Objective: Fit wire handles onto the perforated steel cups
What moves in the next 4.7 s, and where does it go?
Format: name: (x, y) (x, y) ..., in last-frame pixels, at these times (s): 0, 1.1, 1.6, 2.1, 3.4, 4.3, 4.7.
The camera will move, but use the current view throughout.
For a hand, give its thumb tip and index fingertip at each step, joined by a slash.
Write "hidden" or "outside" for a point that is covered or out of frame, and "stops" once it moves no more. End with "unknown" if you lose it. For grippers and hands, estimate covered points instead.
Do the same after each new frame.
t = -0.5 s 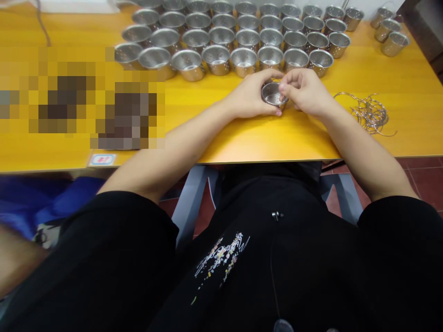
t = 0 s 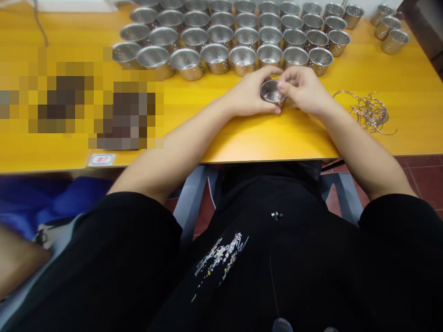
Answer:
perforated steel cup: (273, 92) (279, 99) (279, 99) (279, 99) (279, 99) (279, 99) (283, 100)
left hand: (273, 113)/(287, 74) (270, 101)/(266, 84) (271, 102)/(266, 84) outside (285, 90)/(278, 86) (286, 53)/(273, 75) (291, 112)/(294, 68)
right hand: (261, 87)/(281, 88) (267, 85)/(279, 82) (270, 87)/(278, 84) (270, 90)/(281, 84) (275, 95)/(282, 89) stops

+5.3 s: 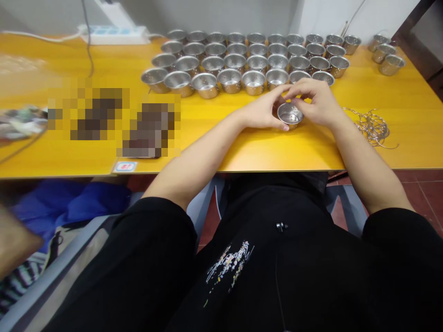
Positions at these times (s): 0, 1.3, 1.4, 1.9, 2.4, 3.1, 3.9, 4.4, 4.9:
perforated steel cup: (289, 115) (290, 109) (288, 109) (292, 108) (285, 110) (288, 105) stops
left hand: (290, 134)/(297, 94) (291, 127)/(288, 100) (290, 128)/(288, 100) (290, 128)/(289, 100) (291, 128)/(289, 102) (287, 126)/(290, 94) (289, 127)/(292, 98) stops

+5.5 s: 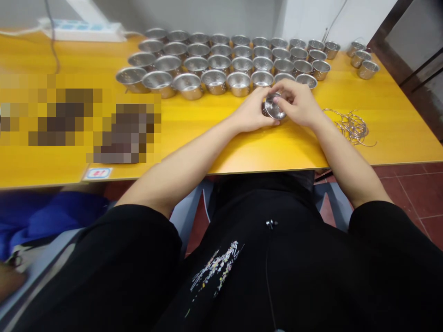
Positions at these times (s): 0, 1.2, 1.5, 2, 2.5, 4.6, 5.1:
perforated steel cup: (276, 106) (275, 112) (275, 111) (275, 110) (275, 110) (364, 88) (367, 87)
curved wire handle: (268, 107) (270, 106) (270, 106) (270, 106) (270, 105) (368, 78) hidden
left hand: (277, 127)/(278, 96) (276, 129)/(277, 109) stops
right hand: (265, 100)/(268, 96) (267, 107)/(270, 106) (267, 110)/(273, 109) (263, 109)/(273, 106) (263, 107)/(271, 105) (366, 89)/(367, 79) (377, 87)/(379, 84)

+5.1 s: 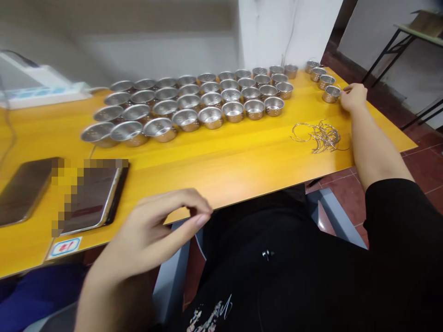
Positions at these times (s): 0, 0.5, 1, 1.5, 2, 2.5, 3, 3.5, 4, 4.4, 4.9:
perforated steel cup: (284, 90) (284, 90) (284, 90) (284, 90) (284, 90) (285, 90) (289, 94) (249, 147) stops
left hand: (190, 224)/(191, 232) (236, 192)/(235, 198) (234, 191)/(233, 195) (232, 190)/(232, 195) (233, 191)/(232, 194) (232, 190)/(232, 194) (237, 190)/(235, 191) (248, 198)/(237, 154) (259, 165)/(264, 110) (243, 133)/(249, 122) (246, 122)/(250, 130)
right hand: (340, 92)/(341, 89) (325, 97)/(337, 84) (326, 95)/(342, 82) (327, 99)/(343, 78) (329, 65)/(340, 41) (292, 101)/(282, 89) (299, 106)/(294, 106) (264, 158)/(258, 163) (308, 123)/(302, 117) (302, 130)/(301, 129) (292, 138)/(293, 135)

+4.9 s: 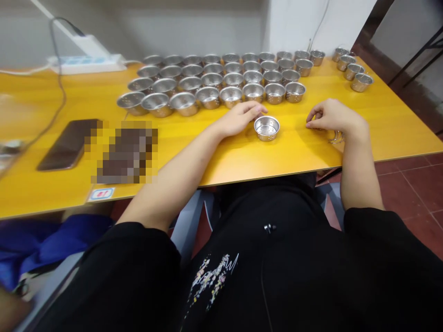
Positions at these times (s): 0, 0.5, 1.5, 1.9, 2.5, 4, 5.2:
curved wire handle: (315, 126) (316, 123) (319, 113) (316, 113) (313, 114) (309, 118) (303, 115)
left hand: (265, 104)/(266, 115) (265, 105)/(266, 114) (268, 109)/(265, 116) (264, 113)/(266, 110) (255, 104)/(261, 108) (251, 113)/(260, 111) (256, 114)/(263, 111)
right hand: (307, 128)/(308, 126) (314, 127)/(304, 119) (325, 100)/(328, 71) (316, 98)/(322, 77) (309, 111)/(319, 97) (305, 125)/(309, 116) (305, 121)/(311, 116)

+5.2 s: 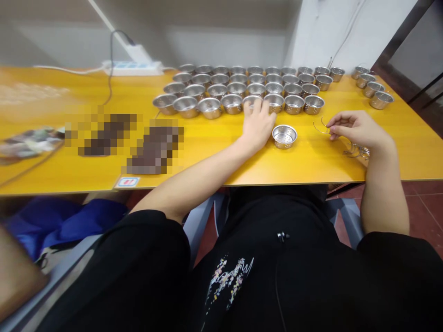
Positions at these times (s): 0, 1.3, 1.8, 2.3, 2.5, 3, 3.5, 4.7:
curved wire handle: (323, 126) (331, 124) stops
left hand: (274, 121)/(281, 119) (264, 122)/(274, 124) (265, 124)/(275, 125) (266, 125)/(275, 126) (267, 126)/(275, 127) (270, 126)/(276, 127) (269, 128)/(276, 128) (271, 129)/(277, 129)
right hand: (323, 132)/(328, 128) (341, 119)/(344, 111) (339, 121)/(344, 111) (336, 123)/(341, 117) (339, 121)/(346, 115) (337, 125)/(336, 120) (340, 128)/(336, 126) (338, 129)/(336, 127)

